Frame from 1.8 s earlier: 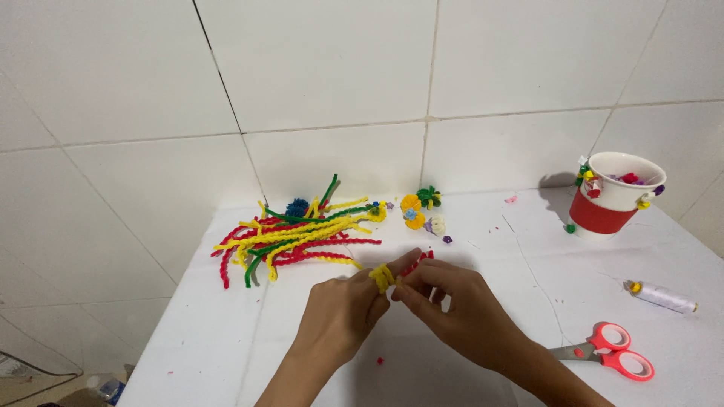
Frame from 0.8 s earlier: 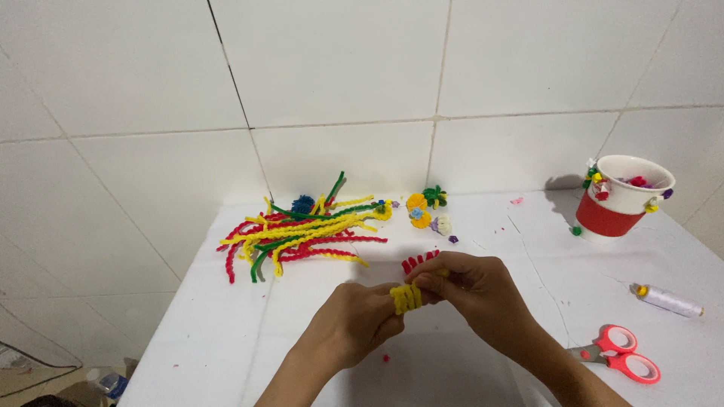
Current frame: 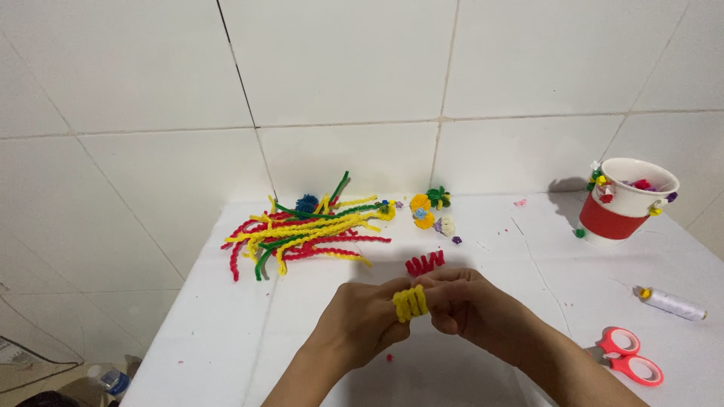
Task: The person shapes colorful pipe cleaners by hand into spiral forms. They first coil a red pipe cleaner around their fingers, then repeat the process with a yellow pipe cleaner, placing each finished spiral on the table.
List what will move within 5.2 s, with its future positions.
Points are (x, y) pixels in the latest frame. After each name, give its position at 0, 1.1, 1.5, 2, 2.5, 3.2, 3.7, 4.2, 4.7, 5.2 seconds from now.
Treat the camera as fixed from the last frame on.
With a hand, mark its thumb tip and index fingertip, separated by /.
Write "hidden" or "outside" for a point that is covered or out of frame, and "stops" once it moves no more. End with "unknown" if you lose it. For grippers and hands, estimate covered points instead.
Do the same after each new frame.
yellow pipe cleaner: (411, 302) (385, 275) (387, 276) (402, 283) (406, 284) (404, 280) (397, 285) (387, 277) (383, 273) (396, 286)
left hand: (399, 320)/(403, 313) (384, 291)/(424, 264) (391, 287)/(432, 255) (400, 297)/(443, 257) (394, 304)/(411, 331) (398, 304)/(411, 297) (404, 303)/(394, 313) (394, 312)/(386, 319) (365, 246)/(417, 280) (393, 265)/(431, 301)
right hand: (420, 300)/(442, 302) (414, 283)/(399, 300) (412, 287)/(398, 274) (421, 276)/(407, 279) (418, 270)/(403, 283) (418, 274)/(409, 282) (416, 271)/(397, 273) (420, 273)/(399, 263) (410, 285)/(399, 271) (409, 288)/(411, 284)

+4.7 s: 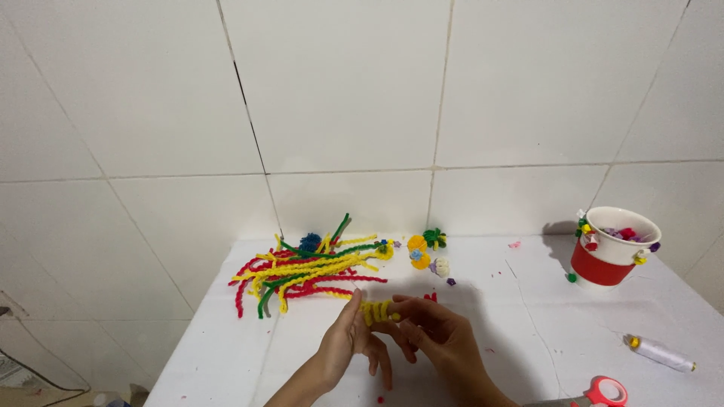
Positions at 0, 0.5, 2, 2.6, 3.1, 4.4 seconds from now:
yellow pipe cleaner: (379, 312) (390, 324) (399, 321) (404, 327) (406, 327) (415, 333)
left hand: (362, 286)/(412, 319) (386, 305)/(423, 341) (350, 293)/(435, 299) (361, 304)/(442, 309) (365, 304)/(447, 310) (380, 317)/(441, 316)
right hand: (404, 324)/(394, 310) (404, 326)/(406, 322) (389, 342)/(382, 340) (390, 344)/(384, 331) (395, 346)/(386, 327) (398, 332)/(395, 342)

